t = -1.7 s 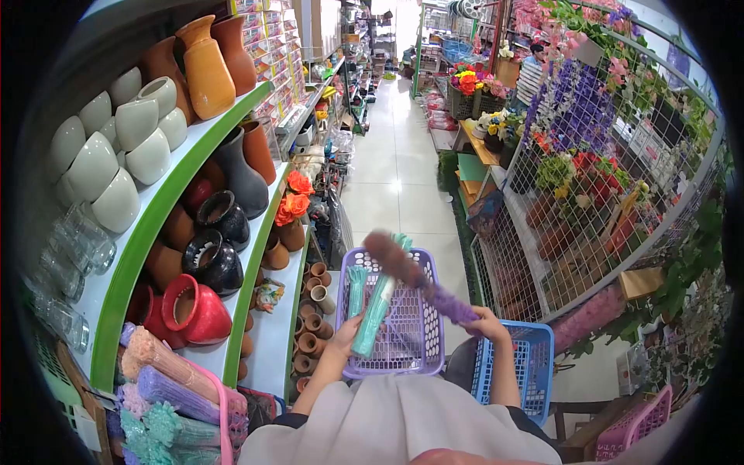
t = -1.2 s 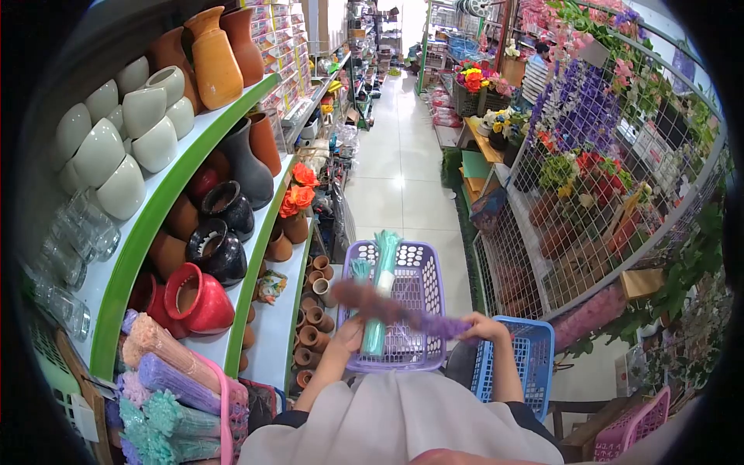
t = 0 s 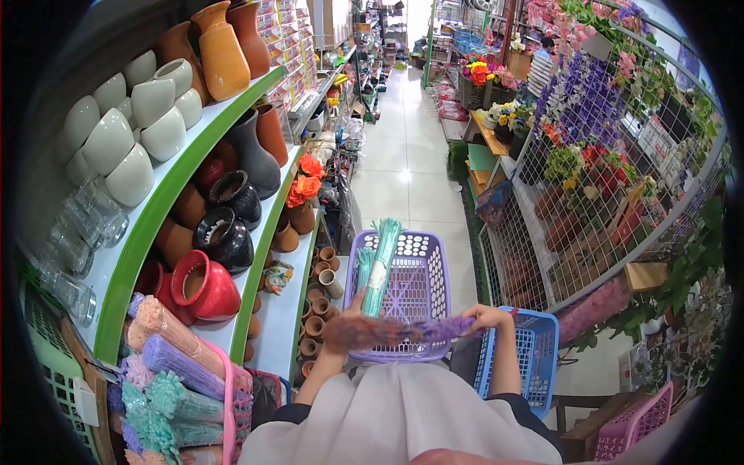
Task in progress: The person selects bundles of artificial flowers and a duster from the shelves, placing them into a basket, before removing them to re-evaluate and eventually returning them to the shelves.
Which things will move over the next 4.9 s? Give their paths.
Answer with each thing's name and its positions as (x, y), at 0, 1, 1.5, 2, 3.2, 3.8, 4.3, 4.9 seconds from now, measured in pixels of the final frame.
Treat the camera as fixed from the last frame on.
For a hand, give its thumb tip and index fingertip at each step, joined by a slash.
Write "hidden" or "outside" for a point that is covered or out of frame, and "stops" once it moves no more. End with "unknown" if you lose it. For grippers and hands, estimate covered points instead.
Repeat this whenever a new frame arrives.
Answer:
brown and purple feather duster: (401, 332) (411, 299) (403, 334) (412, 272) (407, 310) (413, 356) stops
teal artificial flower bundle: (380, 270) (377, 281) (375, 270) (370, 277) (353, 312) (350, 403) outside outside
left hand: (365, 291)/(376, 289) (366, 291)/(374, 283) (364, 280)/(389, 278) (358, 275)/(388, 273) (341, 314)/(364, 316) (355, 421)/(341, 391) outside outside
right hand: (463, 330)/(459, 325) (467, 320)/(466, 315) (465, 327)/(462, 323) (466, 303)/(462, 299) (435, 336)/(431, 319) (355, 382)/(346, 352) outside unknown

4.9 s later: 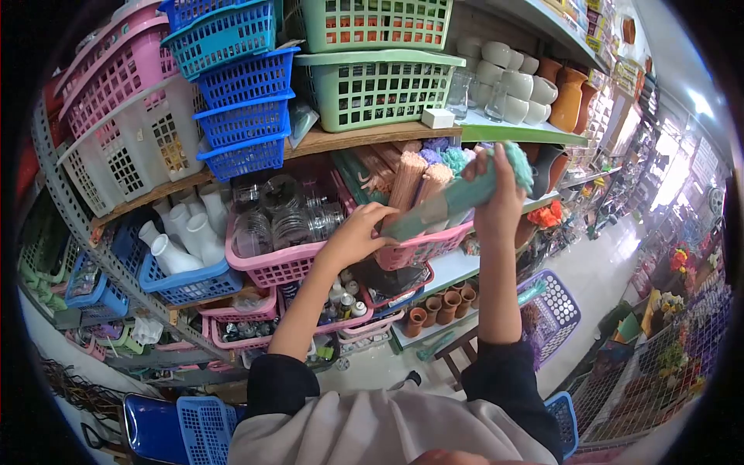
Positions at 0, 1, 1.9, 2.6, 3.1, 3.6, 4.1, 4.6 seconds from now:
brown and purple feather duster: (532, 337) (532, 337) (532, 337) (532, 337) (545, 313) (534, 326) (557, 320) (571, 322)
teal artificial flower bundle: (456, 198) (402, 202) stops
teal artificial flower bundle: (530, 294) (530, 294) (530, 294) (530, 294) (530, 294) (530, 294) (535, 295) (544, 308)
left hand: (394, 243)/(397, 211) (402, 234)/(382, 208) (398, 238)/(385, 217) (442, 265)/(417, 240) (491, 316)/(493, 308) (519, 313)/(522, 299) (531, 306)/(530, 294) (536, 302)/(540, 308)
right hand: (498, 150)/(492, 149) (395, 174)/(400, 172) (407, 190)/(410, 166) (454, 249)/(459, 218) (532, 334)/(542, 326) (521, 354)/(532, 356) (543, 347)/(552, 347) (554, 350)/(561, 347)

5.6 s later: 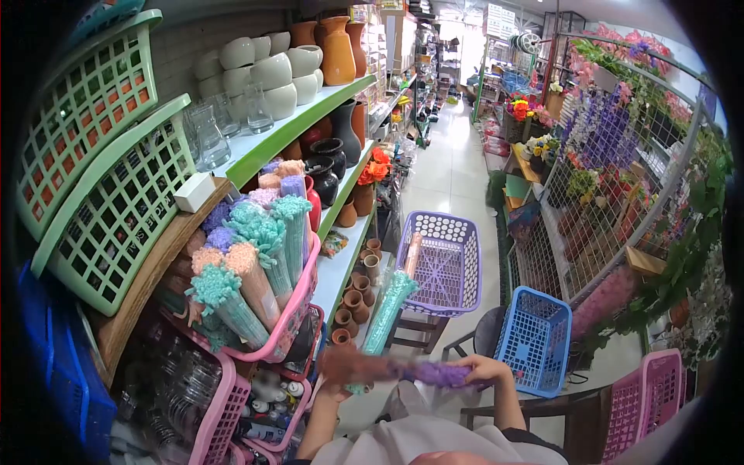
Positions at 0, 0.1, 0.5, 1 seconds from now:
brown and purple feather duster: (398, 370) (428, 314) (439, 321) (411, 386)
teal artificial flower bundle: (384, 324) (375, 341) (383, 342) (396, 327)
left hand: (360, 376)/(368, 353) (358, 382)/(369, 356) (363, 386)/(374, 360) (378, 386)/(381, 359)
right hand: (461, 380)/(448, 369) (461, 364)/(454, 351) (465, 373)/(460, 360) (470, 392)/(460, 382)

